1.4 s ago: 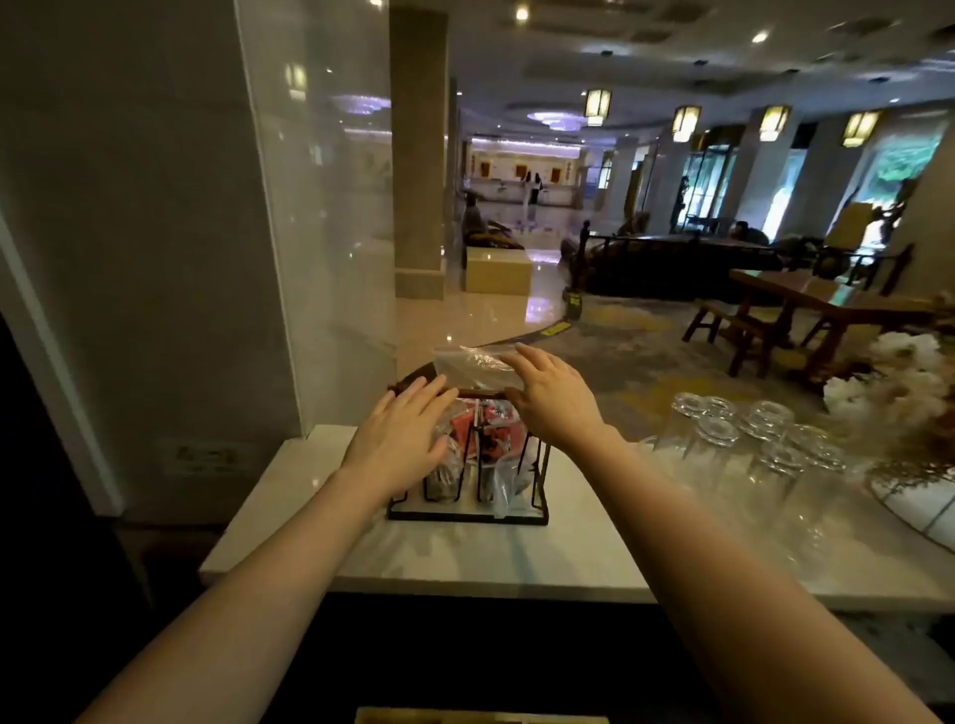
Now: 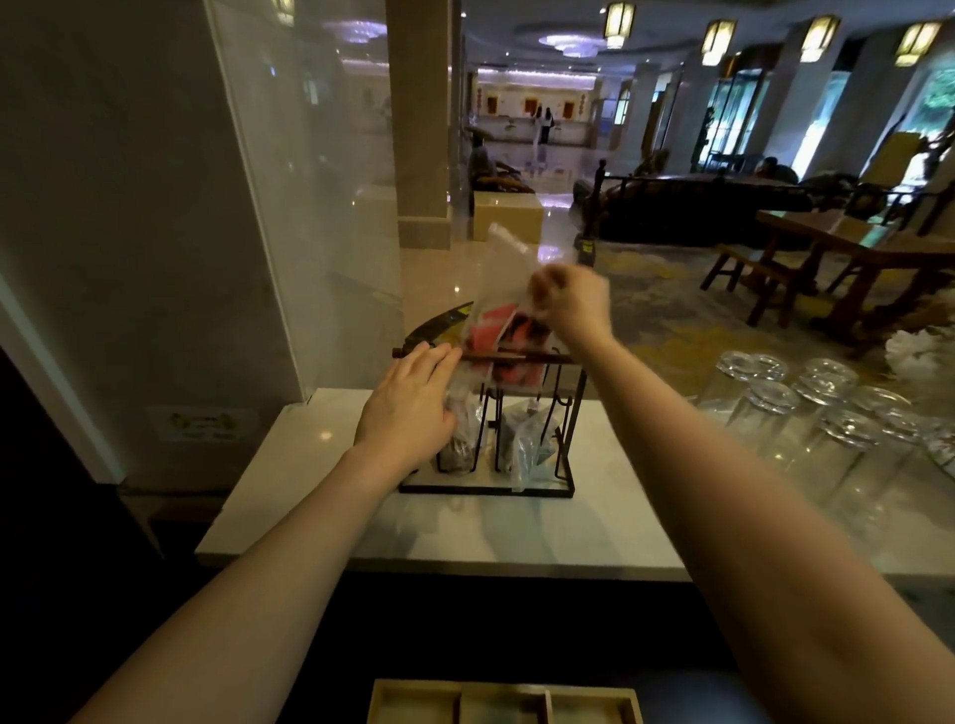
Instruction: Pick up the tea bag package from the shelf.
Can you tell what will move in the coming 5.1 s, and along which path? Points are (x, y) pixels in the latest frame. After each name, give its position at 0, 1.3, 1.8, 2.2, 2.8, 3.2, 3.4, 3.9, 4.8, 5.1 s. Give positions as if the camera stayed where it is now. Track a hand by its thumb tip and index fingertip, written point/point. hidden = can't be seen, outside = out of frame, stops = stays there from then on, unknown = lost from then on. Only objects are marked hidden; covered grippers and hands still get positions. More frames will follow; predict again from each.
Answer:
clear zip bag for red tea bags: (504, 321) (405, 533) (388, 580) (376, 586) (376, 584) (350, 590) (320, 553) (323, 549) (336, 546) (332, 542)
clear zip bag for green tea bags: (524, 440) (524, 440) (516, 429) (519, 436) (469, 533) (436, 575) (416, 579) (439, 590) (435, 609) (435, 604)
clear zip bag for brown tea bags: (463, 433) (463, 433) (463, 433) (463, 433) (463, 433) (463, 433) (463, 433) (447, 428) (464, 531) (513, 561)
left hand: (449, 396)/(456, 336) (438, 438)/(430, 460) (443, 489)/(443, 482) (435, 491)/(440, 482) (434, 466)/(440, 477) (420, 469)/(436, 466) (417, 486)/(443, 462) (411, 507)/(454, 473) (429, 497)/(437, 496) (415, 501)/(449, 479)
right hand: (546, 279)/(531, 292) (521, 398)/(526, 397) (507, 447)/(525, 427) (509, 414)/(508, 417) (493, 467)/(474, 434) (455, 483)/(458, 473) (472, 443)/(473, 420) (463, 441)/(451, 416) (500, 454)/(484, 447) (565, 440)/(540, 450)

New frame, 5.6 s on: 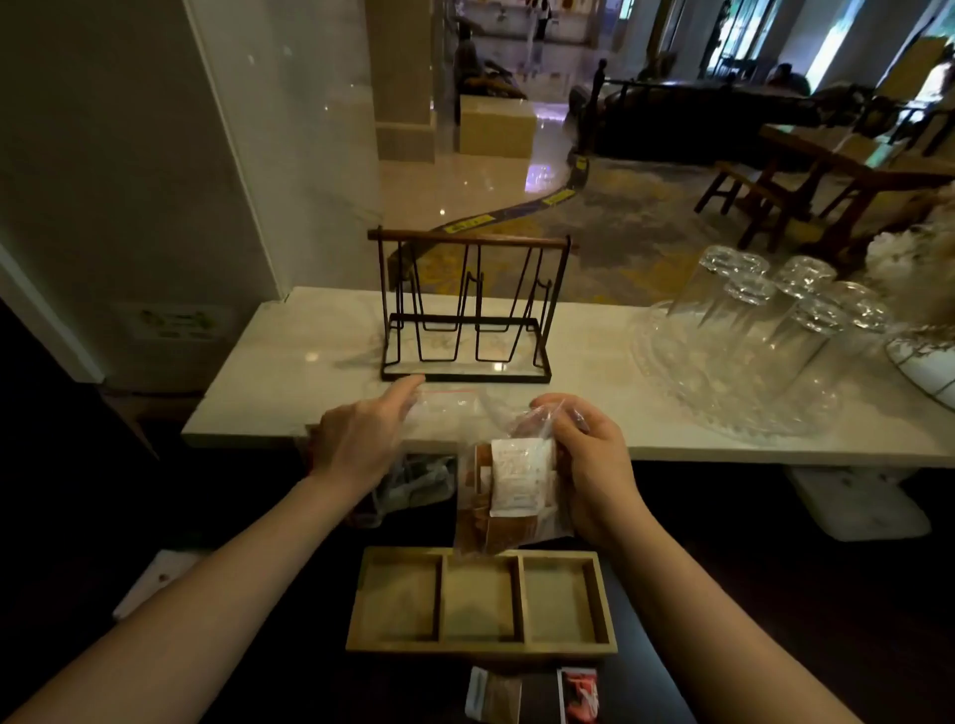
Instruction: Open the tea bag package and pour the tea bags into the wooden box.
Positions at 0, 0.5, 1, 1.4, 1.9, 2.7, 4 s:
clear zip bag for red tea bags: (331, 478) (281, 660) (345, 705) outside outside stops
clear zip bag for green tea bags: (415, 478) (381, 713) outside outside outside stops
clear zip bag for brown tea bags: (513, 481) (476, 646) (496, 715) (524, 718) outside outside outside
left hand: (414, 389)/(415, 372) (413, 612)/(395, 623) (448, 695)/(425, 708) (446, 685)/(437, 685) (546, 684)/(542, 655) (521, 708)/(525, 712) (498, 659)/(490, 688)
right hand: (553, 407)/(528, 405) (501, 563)/(485, 559) (520, 634)/(498, 637) (549, 659)/(537, 669) (547, 669)/(535, 666) (529, 683)/(530, 671) (615, 670)/(605, 660)

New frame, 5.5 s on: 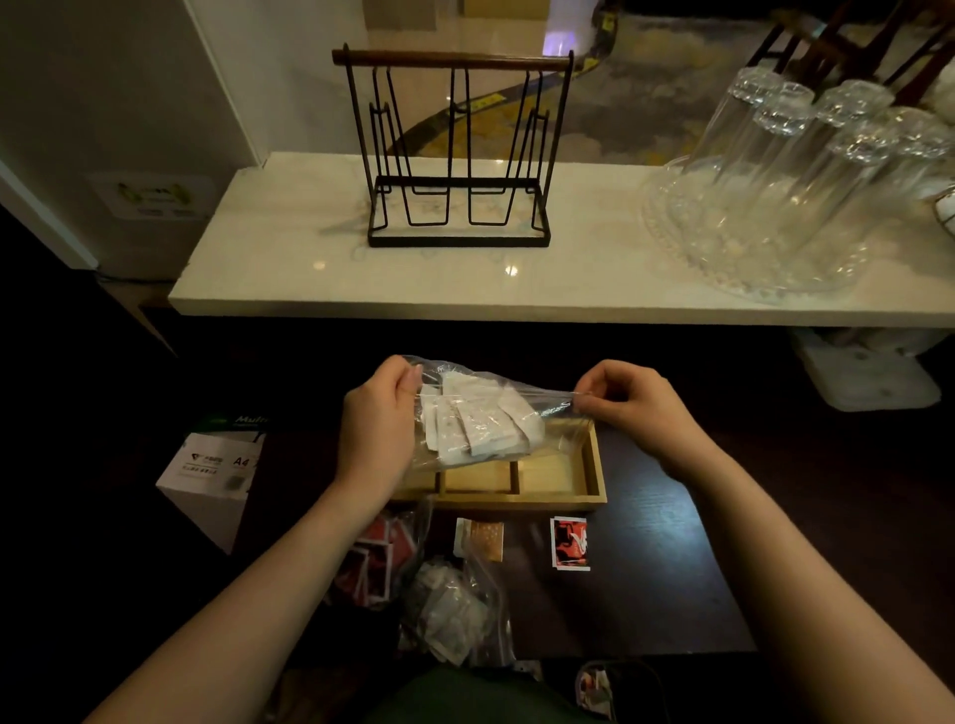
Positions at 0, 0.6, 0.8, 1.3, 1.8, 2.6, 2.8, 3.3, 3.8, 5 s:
clear zip bag for green tea bags: (455, 609) (455, 609) (455, 609) (455, 609) (455, 609) (455, 609) (467, 618) (456, 559) (439, 528) (471, 531)
clear zip bag for brown tea bags: (485, 418) (526, 390) (532, 387) (549, 387) (556, 384) (657, 431) (655, 459) stops
bunch of brown and white tea bags: (475, 418) (532, 403) (548, 413) (584, 441) (566, 439) stops
left hand: (412, 364)/(413, 394) (465, 313)/(462, 342) (483, 304)/(484, 330) (509, 293)/(507, 318) (509, 307)/(502, 332) (527, 550)/(504, 566) (524, 561)/(499, 583) (460, 547)/(425, 471) (451, 503)/(442, 496) (458, 484)/(467, 502)
right hand: (572, 401)/(574, 397) (592, 405)/(590, 400) (595, 405)/(593, 400) (605, 408)/(606, 403) (611, 412)/(612, 408) (712, 464)/(719, 460) (691, 491)/(707, 489) (610, 490)/(609, 472) (433, 535)/(439, 485) (465, 496)/(455, 477)

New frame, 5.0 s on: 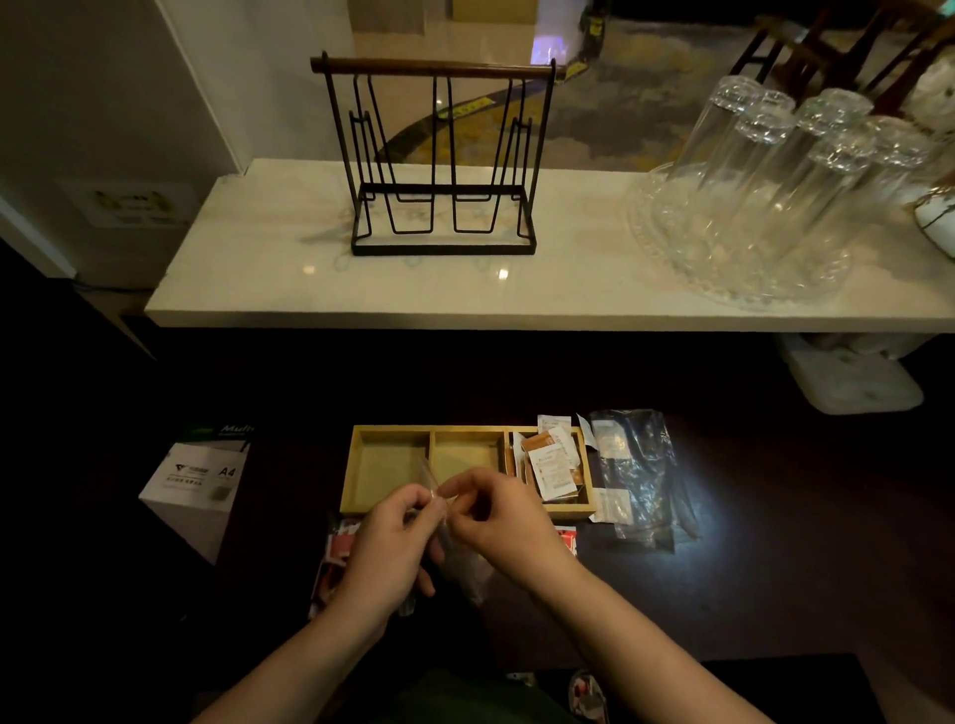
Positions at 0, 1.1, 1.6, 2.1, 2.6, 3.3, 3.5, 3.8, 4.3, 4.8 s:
clear zip bag for green tea bags: (454, 549) (456, 540) (450, 507) (386, 457) (373, 442) (421, 440) (430, 438) (440, 437) (445, 423) (449, 421)
bunch of green and white tea bags: hidden hidden hidden (370, 462) (376, 453) (441, 454) (449, 454) (461, 465) (462, 474) (462, 474)
left hand: (443, 499)/(452, 517) (427, 470)/(425, 495) (388, 462)/(393, 470) (313, 441)/(333, 468) (301, 400)/(297, 433) (383, 391)/(372, 416) (405, 388)/(391, 410) (418, 387)/(401, 407) (420, 377)/(401, 397) (434, 377)/(420, 392)
right hand: (450, 510)/(440, 490) (470, 489)/(451, 451) (425, 450)/(420, 439) (463, 389)/(453, 370) (464, 409)/(461, 407) (494, 430)/(490, 431) (500, 432)/(494, 433) (504, 432)/(497, 429) (508, 430)/(502, 427) (510, 432)/(506, 434)

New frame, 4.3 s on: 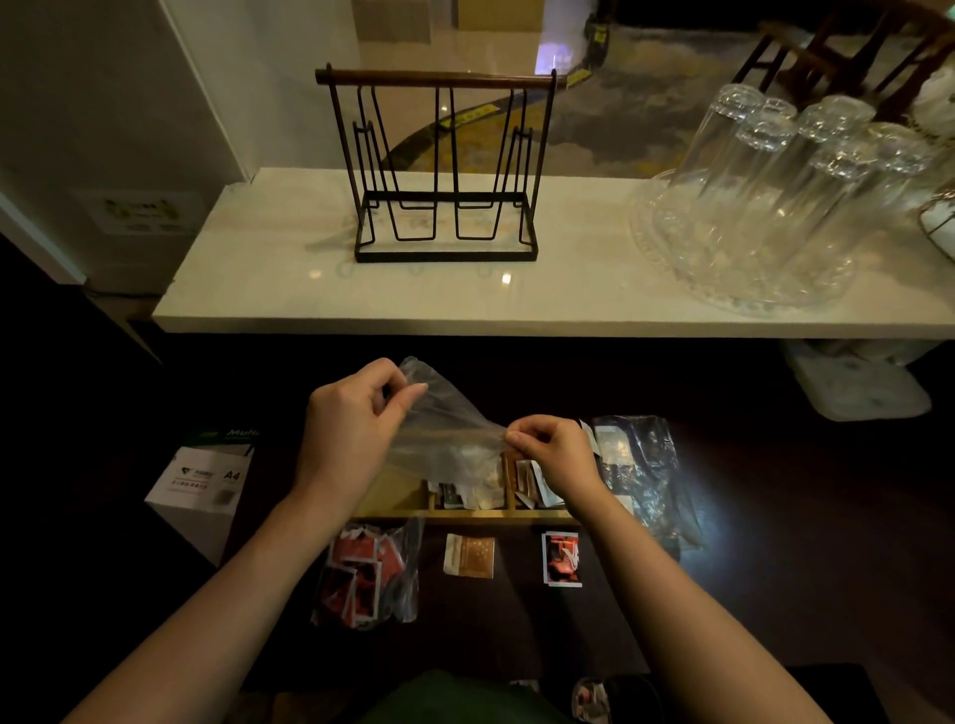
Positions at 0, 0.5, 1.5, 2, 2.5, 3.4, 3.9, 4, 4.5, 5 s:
clear zip bag for red tea bags: (367, 575) (367, 575) (367, 575) (380, 571) (374, 585) (392, 574) (389, 583) (388, 583) (396, 558) (383, 572)
clear zip bag for green tea bags: (445, 430) (448, 428) (496, 413) (642, 473) (622, 490) stops
left hand: (421, 384)/(402, 403) (434, 383)/(421, 398) (407, 394)/(405, 396) (424, 547)/(399, 538) (381, 548)/(378, 562) (370, 543)/(365, 549) (377, 549)/(389, 569) (371, 549)/(385, 576) (375, 531)/(376, 570) (368, 511)/(360, 535)
right hand: (510, 436)/(504, 433) (512, 438)/(507, 440) (571, 431)/(567, 430) (698, 486)/(695, 466) (654, 501)/(650, 487) (398, 560)/(390, 543) (370, 580)/(370, 568) (371, 577)/(369, 572) (430, 525)/(418, 525) (376, 546)/(365, 499)

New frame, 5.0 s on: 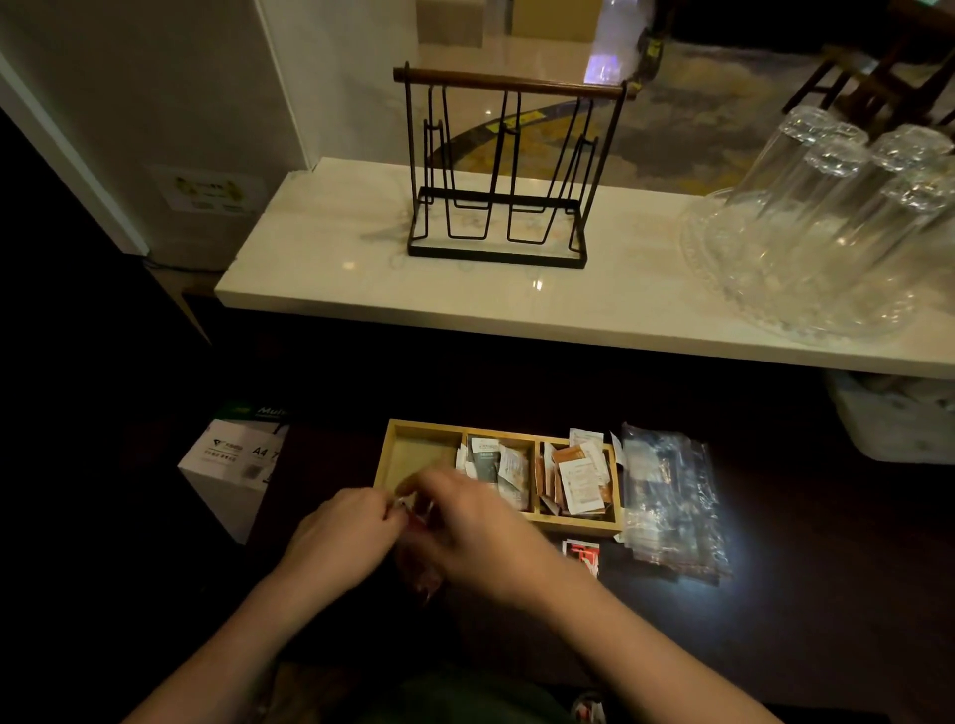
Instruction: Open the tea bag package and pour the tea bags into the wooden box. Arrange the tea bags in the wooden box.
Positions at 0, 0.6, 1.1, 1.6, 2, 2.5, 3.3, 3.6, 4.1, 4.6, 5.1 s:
clear zip bag for red tea bags: (418, 555) (387, 540) (339, 443) (336, 414) (353, 410) (363, 403) (616, 418) (684, 478) (673, 488) stops
bunch of red tea bags: hidden hidden (319, 444) (376, 432) (424, 464) (421, 465) (436, 458) (445, 457) (442, 465) (431, 463) (429, 465)
left hand: (403, 496)/(392, 519) (359, 508)/(390, 528) (263, 416)/(276, 451) (263, 357)/(258, 400) (300, 354)/(291, 395) (313, 356)/(303, 388) (434, 475)/(428, 422) (469, 447)/(466, 395) (450, 445)/(460, 418) (458, 495)/(454, 447) (458, 488)/(448, 452)
right hand: (411, 530)/(404, 483) (355, 472)/(354, 465) (432, 412)/(424, 389) (422, 410)/(421, 406) (436, 419)/(434, 418) (449, 429)/(448, 429) (682, 448)/(680, 443) (737, 490)/(733, 471) (729, 524)/(718, 518) (683, 478)/(672, 464) (546, 565)/(537, 548)

